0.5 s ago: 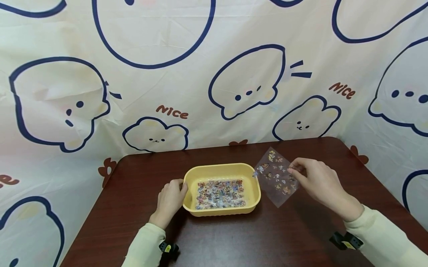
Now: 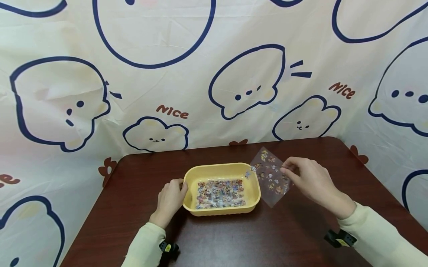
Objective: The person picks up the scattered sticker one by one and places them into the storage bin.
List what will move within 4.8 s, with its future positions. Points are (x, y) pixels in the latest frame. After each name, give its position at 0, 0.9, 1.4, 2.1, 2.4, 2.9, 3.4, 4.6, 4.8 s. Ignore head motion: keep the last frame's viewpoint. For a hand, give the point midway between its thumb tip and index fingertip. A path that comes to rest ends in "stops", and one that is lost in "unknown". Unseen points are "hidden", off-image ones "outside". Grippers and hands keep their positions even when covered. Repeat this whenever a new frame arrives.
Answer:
transparent cartoon sticker sheet: (269, 177) (258, 171) (251, 169) (242, 173) (240, 175) (235, 180) (232, 188) (229, 190) (228, 190)
right hand: (278, 170) (267, 168) (261, 166) (252, 169) (248, 171) (242, 177) (237, 180) (233, 179) (233, 180)

